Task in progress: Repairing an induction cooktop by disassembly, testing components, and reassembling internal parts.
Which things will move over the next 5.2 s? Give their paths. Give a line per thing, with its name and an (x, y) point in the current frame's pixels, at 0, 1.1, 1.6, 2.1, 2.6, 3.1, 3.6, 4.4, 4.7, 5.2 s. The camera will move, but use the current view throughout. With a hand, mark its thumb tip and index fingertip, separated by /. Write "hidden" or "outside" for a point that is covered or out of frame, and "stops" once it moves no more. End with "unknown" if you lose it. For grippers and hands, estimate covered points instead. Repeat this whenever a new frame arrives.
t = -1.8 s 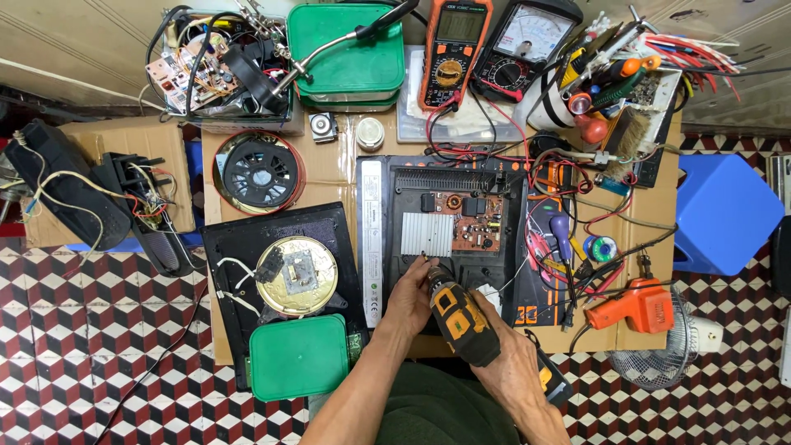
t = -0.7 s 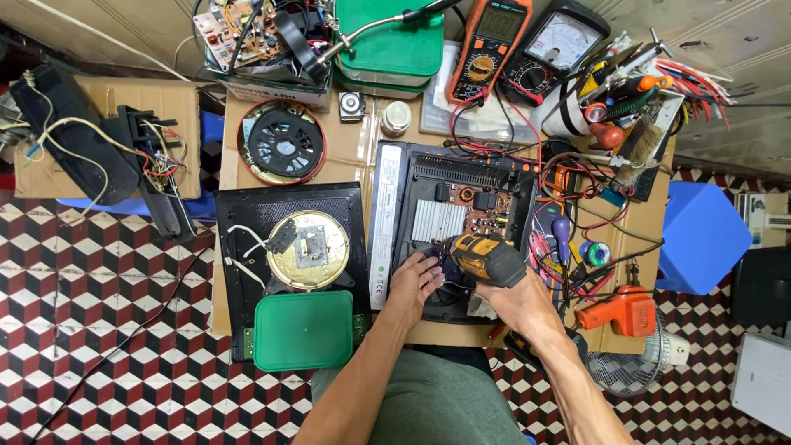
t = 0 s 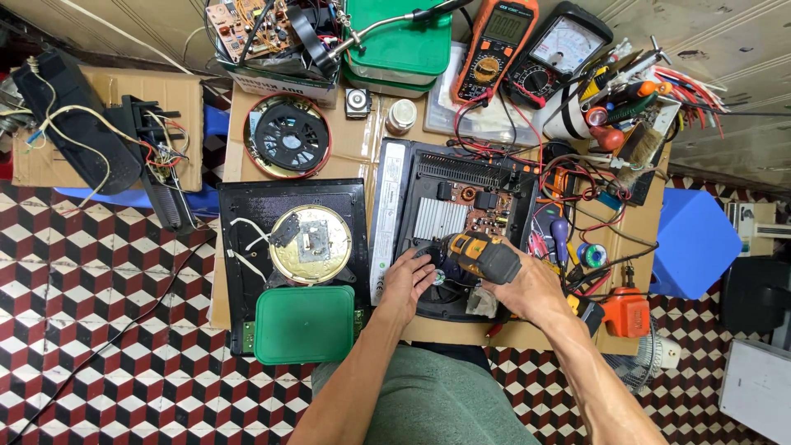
yellow and black cordless drill: (483, 257) (647, 410) (693, 365) (648, 258) (635, 258) (652, 270) stops
thin cooling fan wire: (526, 259) (526, 259) (526, 259) (526, 259) (526, 259) (473, 268) (520, 254) (509, 253) (508, 254) (490, 251)
left hand: (418, 260)/(414, 249) (435, 233)/(424, 205) (425, 252)/(414, 224) (468, 298)/(456, 281) (535, 277)/(536, 258) (517, 251)/(520, 241) (526, 256)/(522, 252) (522, 259)/(515, 245) (519, 260)/(513, 250) (491, 251)/(490, 251)
right hand: (481, 287)/(489, 240) (603, 410)/(609, 395) (663, 352)/(660, 340) (632, 248)/(619, 242) (605, 285)/(599, 274) (592, 288)/(588, 272) (537, 251)/(524, 246) (519, 248)/(510, 249) (518, 247)/(508, 253) (510, 248)/(496, 247)

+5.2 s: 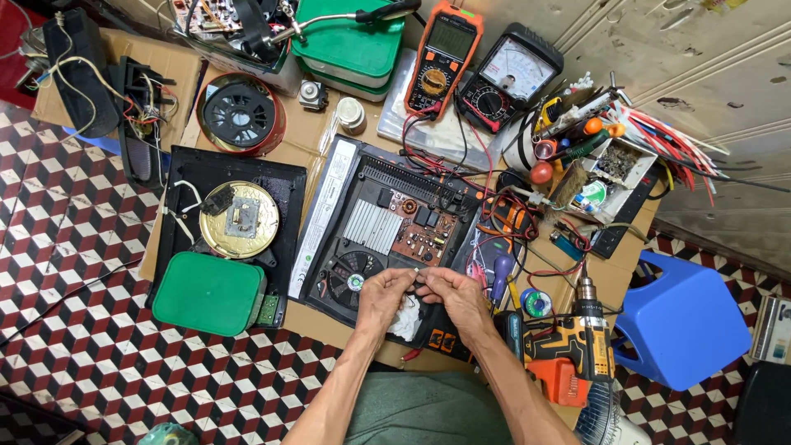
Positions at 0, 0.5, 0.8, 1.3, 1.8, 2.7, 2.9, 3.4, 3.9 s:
thin cooling fan wire: (414, 277) (409, 282) (414, 282) (417, 283) (406, 291) (392, 283) (397, 278) (413, 278) (420, 285)
left hand: (412, 276)/(416, 277) (406, 253)/(402, 254) (413, 269)/(417, 273) (416, 285)/(415, 278) (404, 290)/(401, 287) (388, 278)/(393, 283) (392, 273)/(397, 281) (406, 272)/(412, 282) (354, 248)/(352, 236)
right hand: (430, 278)/(421, 274) (436, 286)/(434, 278) (431, 275)/(428, 271) (430, 290)/(426, 281) (409, 301)/(410, 290) (397, 288)/(396, 285) (402, 282)/(399, 280) (420, 280)/(416, 280) (452, 252)/(455, 256)

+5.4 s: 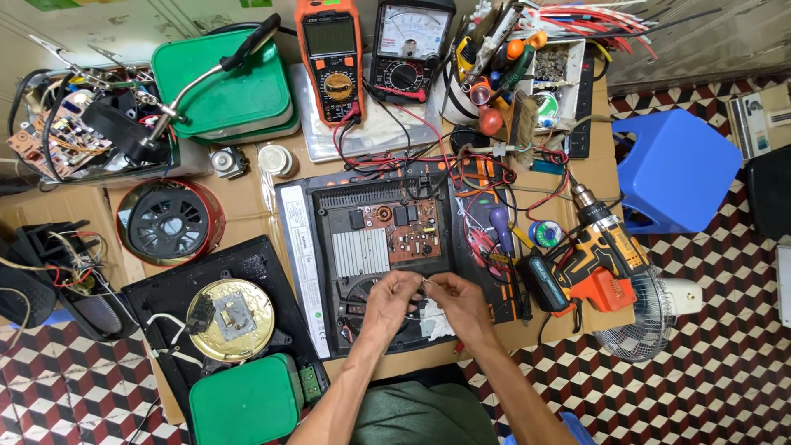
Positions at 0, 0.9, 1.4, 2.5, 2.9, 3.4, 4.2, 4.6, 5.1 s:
thin cooling fan wire: (423, 283) (414, 261) (419, 287) stops
left hand: (418, 281)/(421, 281) (409, 267)/(408, 259) (353, 308)/(343, 294) (368, 306)/(355, 290) stops
right hand: (428, 286)/(426, 285) (439, 248)/(440, 252) (435, 235)/(436, 235) stops

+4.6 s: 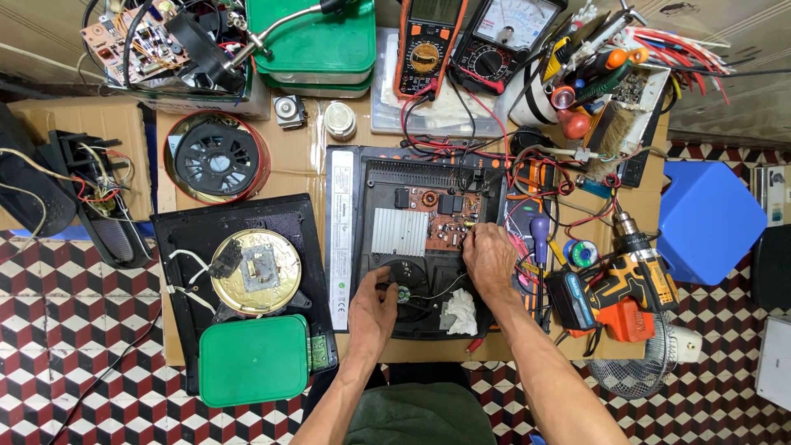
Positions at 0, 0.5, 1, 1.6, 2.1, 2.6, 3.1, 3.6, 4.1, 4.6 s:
thin cooling fan wire: (454, 282) (452, 282) (452, 286) (450, 283) (449, 282) (450, 283) (457, 259) stops
left hand: (395, 286)/(386, 268) (394, 286)/(386, 268) (396, 287)/(388, 269) (398, 287)/(391, 270) (397, 287)/(390, 269) (400, 286)/(393, 268) (442, 309)/(442, 287) (449, 297)/(441, 265) (436, 311)/(424, 286) (433, 314)/(416, 276)
right hand: (470, 233)/(476, 234) (469, 233)/(475, 235) (468, 236)/(474, 238) (466, 240)/(474, 236) (466, 233)/(472, 231) (470, 236)/(472, 236) (488, 308)/(490, 285) (531, 323)/(529, 300) (481, 289)/(462, 258) (477, 290)/(456, 261)

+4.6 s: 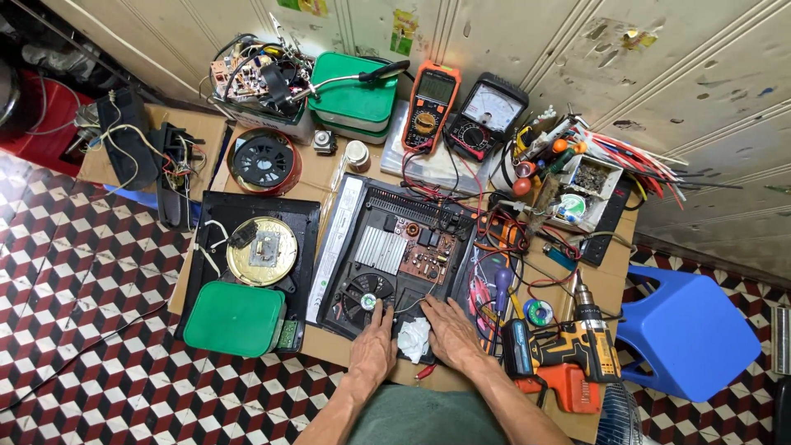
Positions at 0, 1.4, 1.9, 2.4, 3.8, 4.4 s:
black cooktop base with circuit board: (397, 271) (397, 271) (397, 271) (397, 271) (410, 281) (405, 312)
left hand: (392, 343)/(387, 306) (341, 343)/(348, 361) (284, 250)/(292, 246) (262, 214)/(284, 233) (349, 321)/(345, 316) (344, 363)/(347, 343)
right hand: (436, 333)/(424, 302) (431, 332)/(429, 304) (390, 324)/(398, 284) (386, 336)/(391, 308) (461, 327)/(480, 320) (464, 335)/(468, 326)

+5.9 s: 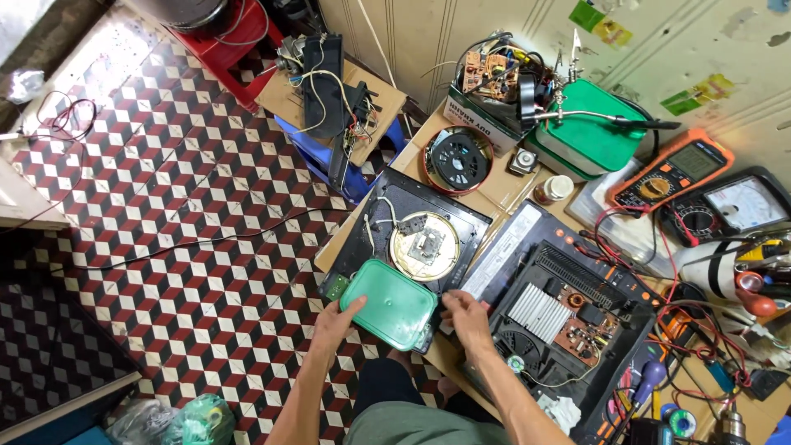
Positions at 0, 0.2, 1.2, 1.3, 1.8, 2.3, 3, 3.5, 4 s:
green rectangular plastic lid: (388, 304) (392, 307) (397, 315) (397, 318) (352, 334) (348, 337) (408, 265) (425, 245) (425, 245)
round gold tin lid: (424, 246) (424, 246) (461, 182) (462, 165) (458, 152) stops
copper induction coil: hidden hidden (418, 252) (418, 252) (417, 253) (417, 247) (552, 298) (586, 340) (602, 357)
left hand: (363, 299)/(361, 301) (368, 302)/(361, 308) (369, 308)/(353, 310) (366, 314)/(352, 314) (322, 336)/(311, 340) (319, 342)/(307, 345) (379, 264)/(373, 260) (380, 252)/(363, 246) (574, 355)/(571, 346)
right hand: (446, 296)/(446, 295) (451, 273)/(454, 274) (487, 206)/(483, 212) (487, 188)/(484, 192) (440, 253)/(454, 247) (441, 248)/(444, 255) (586, 328)/(584, 326) (624, 379)/(623, 379) (639, 386)/(634, 384)

